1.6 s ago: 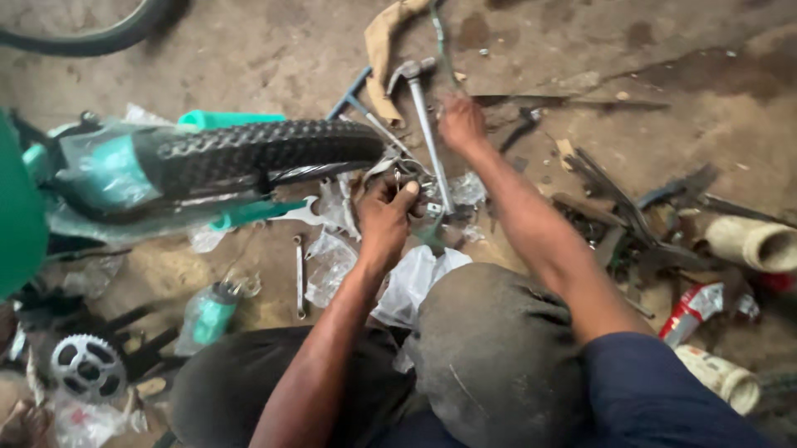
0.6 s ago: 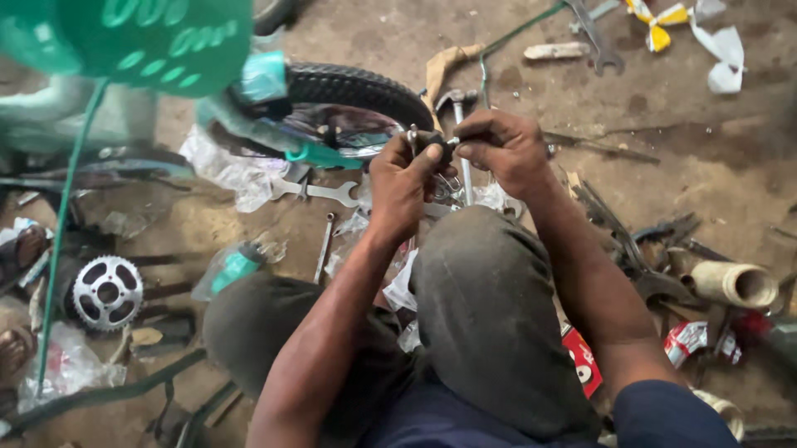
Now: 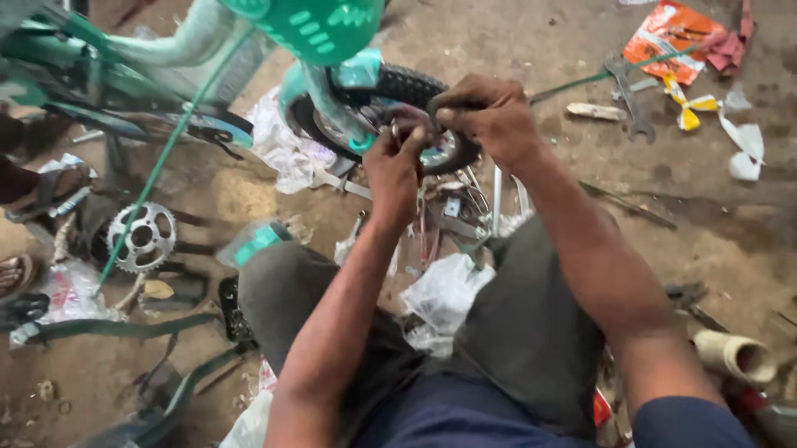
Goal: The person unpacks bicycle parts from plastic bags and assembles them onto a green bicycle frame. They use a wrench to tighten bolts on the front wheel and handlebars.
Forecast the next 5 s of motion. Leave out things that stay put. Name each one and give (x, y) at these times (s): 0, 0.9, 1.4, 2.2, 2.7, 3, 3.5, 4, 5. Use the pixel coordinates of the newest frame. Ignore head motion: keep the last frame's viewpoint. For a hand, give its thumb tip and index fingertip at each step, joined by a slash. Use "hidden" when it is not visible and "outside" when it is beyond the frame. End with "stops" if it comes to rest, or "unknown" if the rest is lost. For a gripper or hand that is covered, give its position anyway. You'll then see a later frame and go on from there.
green bicycle with front basket: (293, 68) (326, 141) (281, 219) (290, 225) (290, 225) (288, 216) (295, 208) (297, 201) (293, 202)
small silver wrench: (396, 133) hidden hidden (328, 302) (345, 246) (369, 242) (374, 234) hidden hidden
small black brake pad: (420, 127) hidden hidden hidden (355, 231) (340, 227) (341, 215) (344, 211) hidden
left hand: (416, 129)/(420, 128) (326, 171)/(328, 166) (285, 204)/(286, 200) (327, 274)/(327, 272) (354, 229)/(362, 224) (332, 224)/(339, 221) (329, 215)/(334, 214) (328, 214)/(341, 207) (337, 212)/(349, 201)
right hand: (445, 111)/(441, 98) (413, 176)/(410, 178) (365, 282)/(362, 282) (376, 225)/(369, 221) (364, 231)/(356, 219) (370, 201)/(364, 197) (401, 199)/(394, 199) (354, 196)/(348, 185) (347, 205)/(345, 197)

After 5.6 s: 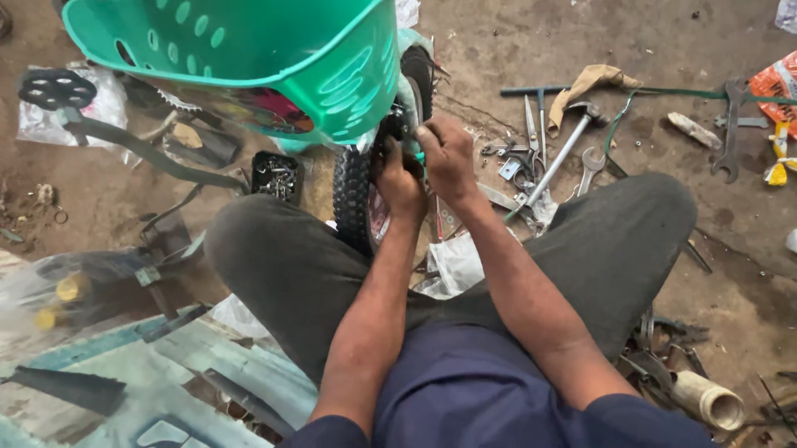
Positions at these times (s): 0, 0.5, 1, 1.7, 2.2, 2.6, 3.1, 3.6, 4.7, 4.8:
green bicycle with front basket: (361, 109) (363, 116) (341, 104) (322, 95) (320, 93) (326, 93) (328, 91) (323, 88) (320, 80) (316, 77)
left hand: (398, 143)/(409, 136) (393, 143)/(407, 137) (370, 137)/(390, 124) (356, 131)/(371, 125) (369, 132)/(370, 127) (370, 130)/(374, 124) (369, 136)/(371, 130) (368, 137)/(369, 132) (341, 128)/(360, 124) (338, 124)/(357, 120)
right hand: (414, 142)/(415, 141) (423, 150)/(415, 139) (393, 127)/(394, 118) (370, 112)/(379, 117) (371, 115)/(381, 119) (376, 113)/(384, 115) (378, 113)/(383, 98) (366, 116)/(369, 105) (396, 157)/(384, 142) (401, 149)/(391, 143)

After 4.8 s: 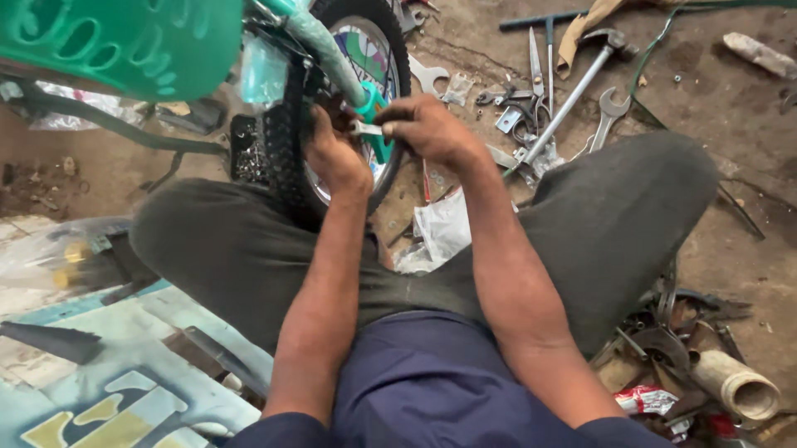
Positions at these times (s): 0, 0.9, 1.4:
small silver wrench: (371, 129) (391, 69) hidden
left hand: (313, 105)/(338, 96) (307, 92)/(336, 85) (335, 94)/(351, 83)
right hand: (387, 130)/(377, 122) (392, 88)/(389, 75) (338, 71)/(353, 80)

